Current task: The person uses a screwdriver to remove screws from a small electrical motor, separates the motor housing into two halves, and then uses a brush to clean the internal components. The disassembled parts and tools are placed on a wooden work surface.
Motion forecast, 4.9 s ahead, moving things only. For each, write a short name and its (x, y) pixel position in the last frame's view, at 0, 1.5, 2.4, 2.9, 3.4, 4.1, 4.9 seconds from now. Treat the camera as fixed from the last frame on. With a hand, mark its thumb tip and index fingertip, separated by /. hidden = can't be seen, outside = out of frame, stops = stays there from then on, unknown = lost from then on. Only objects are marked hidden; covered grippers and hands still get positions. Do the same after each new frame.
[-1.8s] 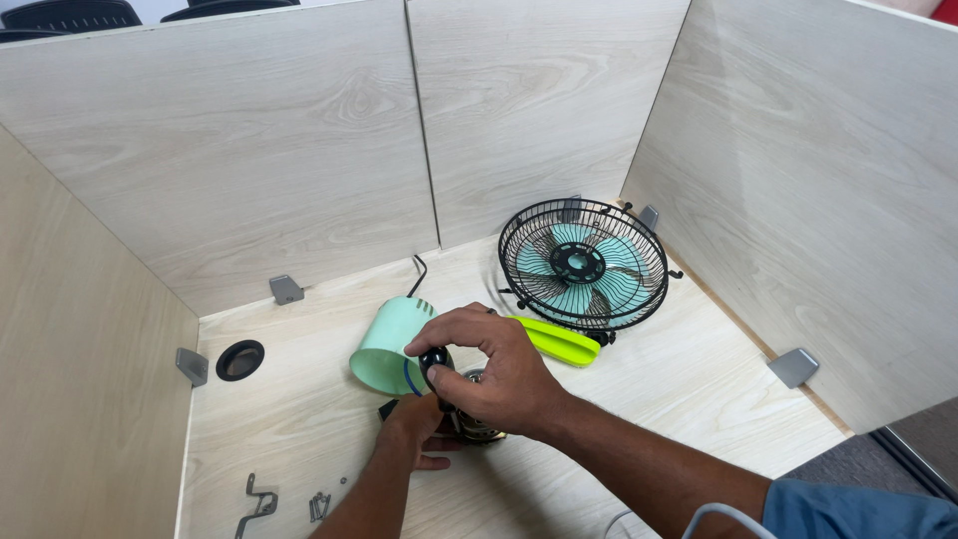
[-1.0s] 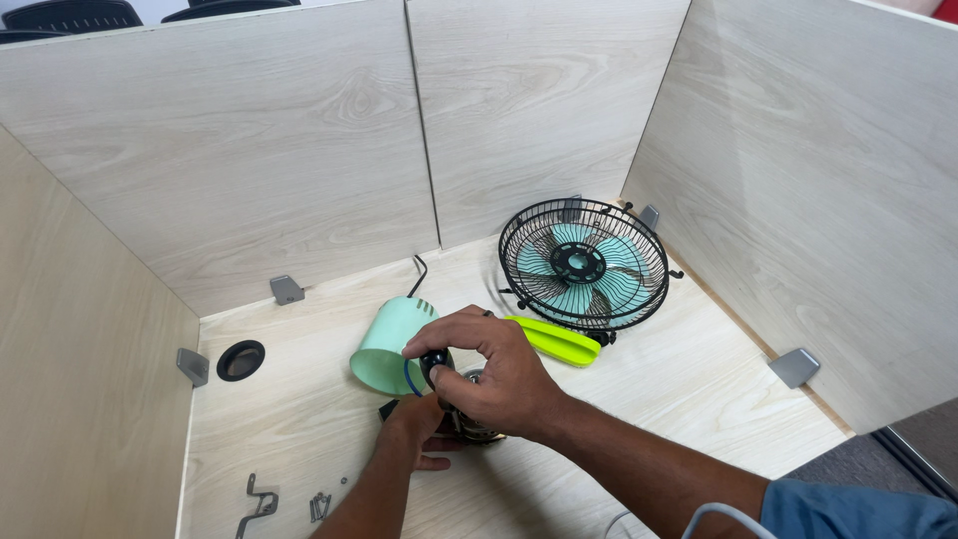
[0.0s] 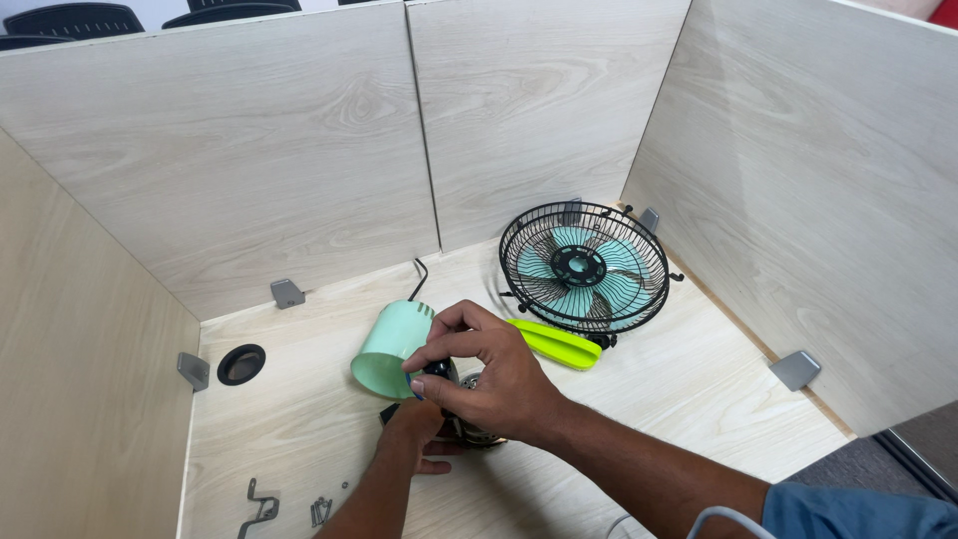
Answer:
left hand: (457, 370)/(462, 393) (456, 367)/(457, 383) (464, 381)/(460, 400) (461, 392)/(466, 409) (456, 396)/(459, 405) (459, 399)/(462, 406) (451, 401)/(460, 405)

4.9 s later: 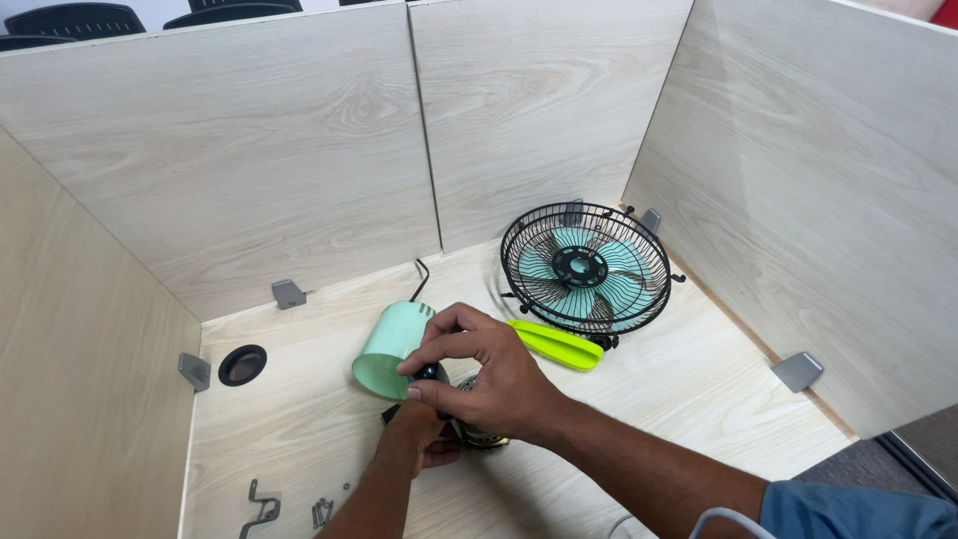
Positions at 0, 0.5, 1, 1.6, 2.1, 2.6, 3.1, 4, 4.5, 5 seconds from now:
black-handled screwdriver: (430, 374) (429, 376) (434, 374) (431, 378) (439, 375) (436, 373) (439, 377) (438, 374) (450, 372) (454, 375)
right hand: (417, 402)/(407, 377) (423, 403)/(408, 378) (430, 395)/(408, 377) (436, 395)/(403, 376) (445, 391)/(406, 377) (448, 392)/(407, 369) (430, 406)/(412, 383) (446, 387)/(410, 376) stops

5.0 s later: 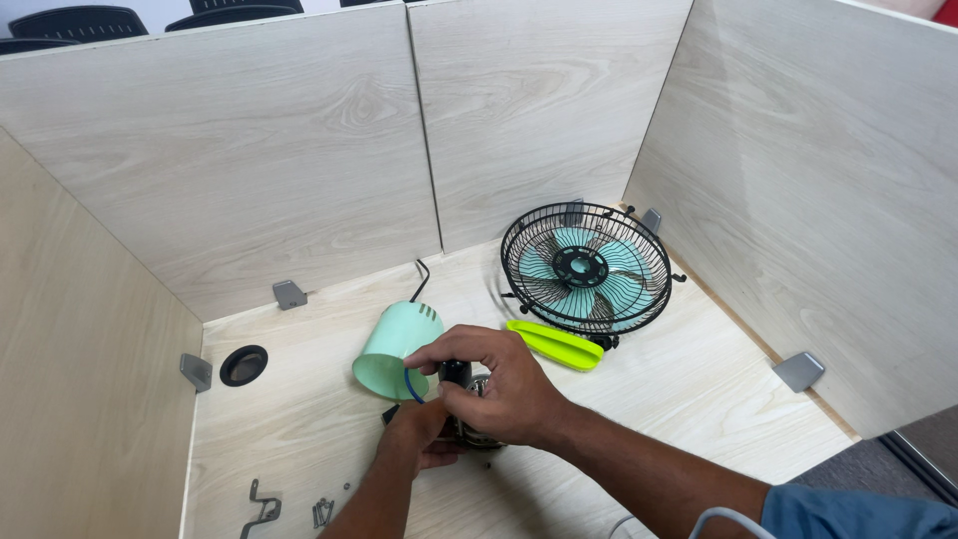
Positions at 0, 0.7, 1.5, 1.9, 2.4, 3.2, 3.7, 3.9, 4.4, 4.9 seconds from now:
black-handled screwdriver: (455, 374) (457, 365) (458, 361) (464, 355) (464, 360) (462, 361) (471, 362) (481, 357) (485, 359) (476, 361)
right hand: (449, 391)/(409, 368) (433, 387)/(427, 321) (430, 369)/(428, 312) (442, 364)/(439, 312) (445, 371)/(440, 321) (457, 373)/(419, 300) (447, 375)/(440, 297) (455, 355)/(456, 289) (461, 360)/(461, 288) (450, 375)/(445, 291)

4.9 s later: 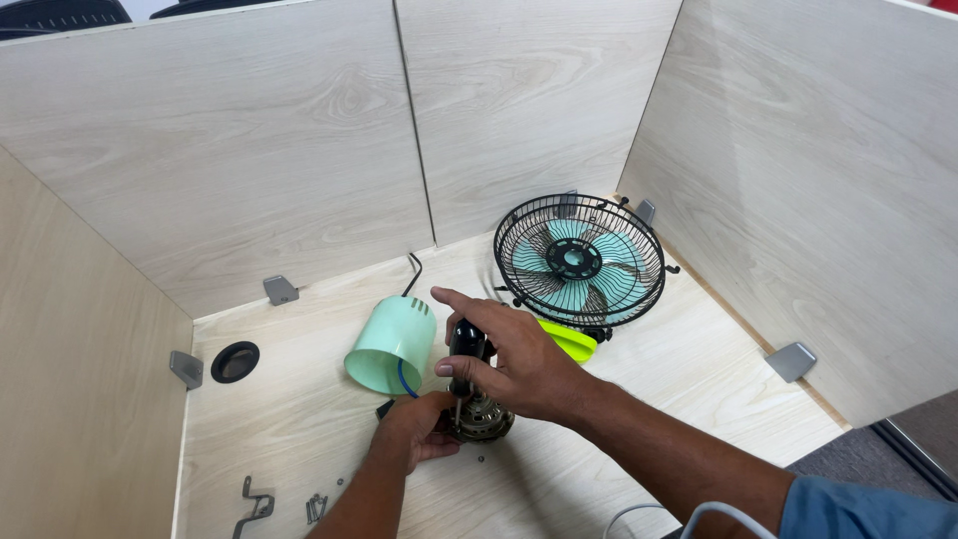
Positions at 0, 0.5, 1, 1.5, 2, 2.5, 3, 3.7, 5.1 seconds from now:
black-handled screwdriver: (465, 359) (462, 361) (453, 360) (454, 363) (464, 350) (458, 354) (444, 368) (447, 377) (539, 336)
left hand: (459, 392)/(459, 401) (460, 392)/(455, 397) (462, 393)/(459, 408) (461, 391)/(458, 399) (472, 386)/(465, 406) (471, 390)/(462, 404) (453, 386)/(456, 398) (446, 414)/(444, 444) (380, 472)/(375, 465)
right hand: (439, 374)/(434, 288) (442, 382)/(425, 294) (426, 381)/(422, 319) (430, 385)/(427, 329) (439, 351)/(444, 303) (432, 364)/(430, 311) (427, 400)/(403, 334) (424, 396)/(414, 334) (521, 344)/(519, 299)

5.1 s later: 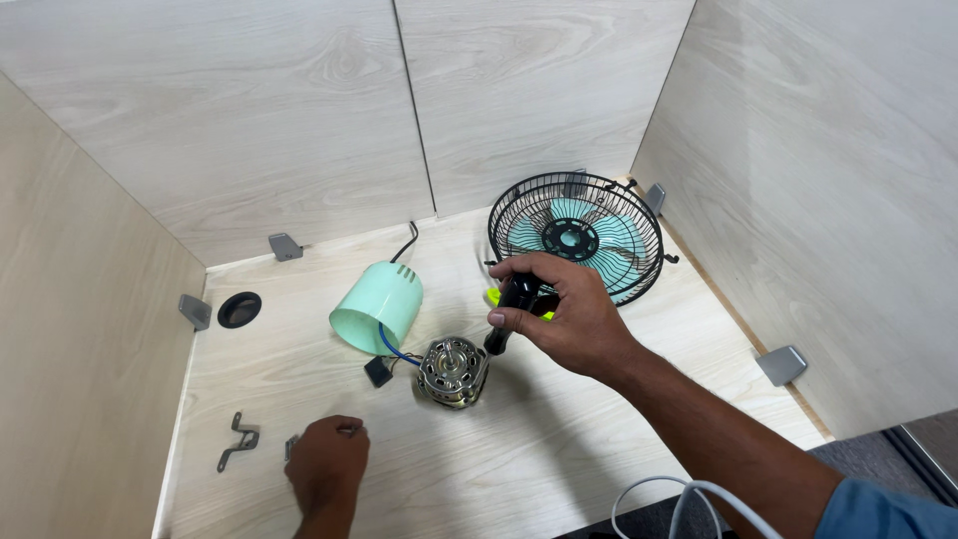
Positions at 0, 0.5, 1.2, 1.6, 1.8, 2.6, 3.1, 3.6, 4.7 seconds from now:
black-handled screwdriver: (509, 316) (535, 319) (565, 321) (562, 292) (538, 277) (518, 278) (521, 360) (506, 353) (506, 353)
small metal electric motor: (452, 371) (452, 371) (462, 374) (482, 391) (491, 398) (483, 388) (466, 375) (474, 370) (451, 356)
left hand: (362, 431)/(358, 424) (336, 452)/(298, 445) (438, 358)/(433, 378) (459, 381)/(458, 377) (478, 392)/(472, 381) (469, 392)/(449, 381) (459, 413)/(422, 381) (496, 421)/(435, 376) (492, 414)/(446, 371)
right hand: (489, 322)/(492, 277) (513, 318)/(513, 271) (527, 324)/(527, 276) (532, 297)/(534, 254) (517, 282)/(521, 239) (515, 286)/(527, 263) (539, 399)/(533, 390) (491, 420)/(488, 347) (459, 406)/(479, 337)

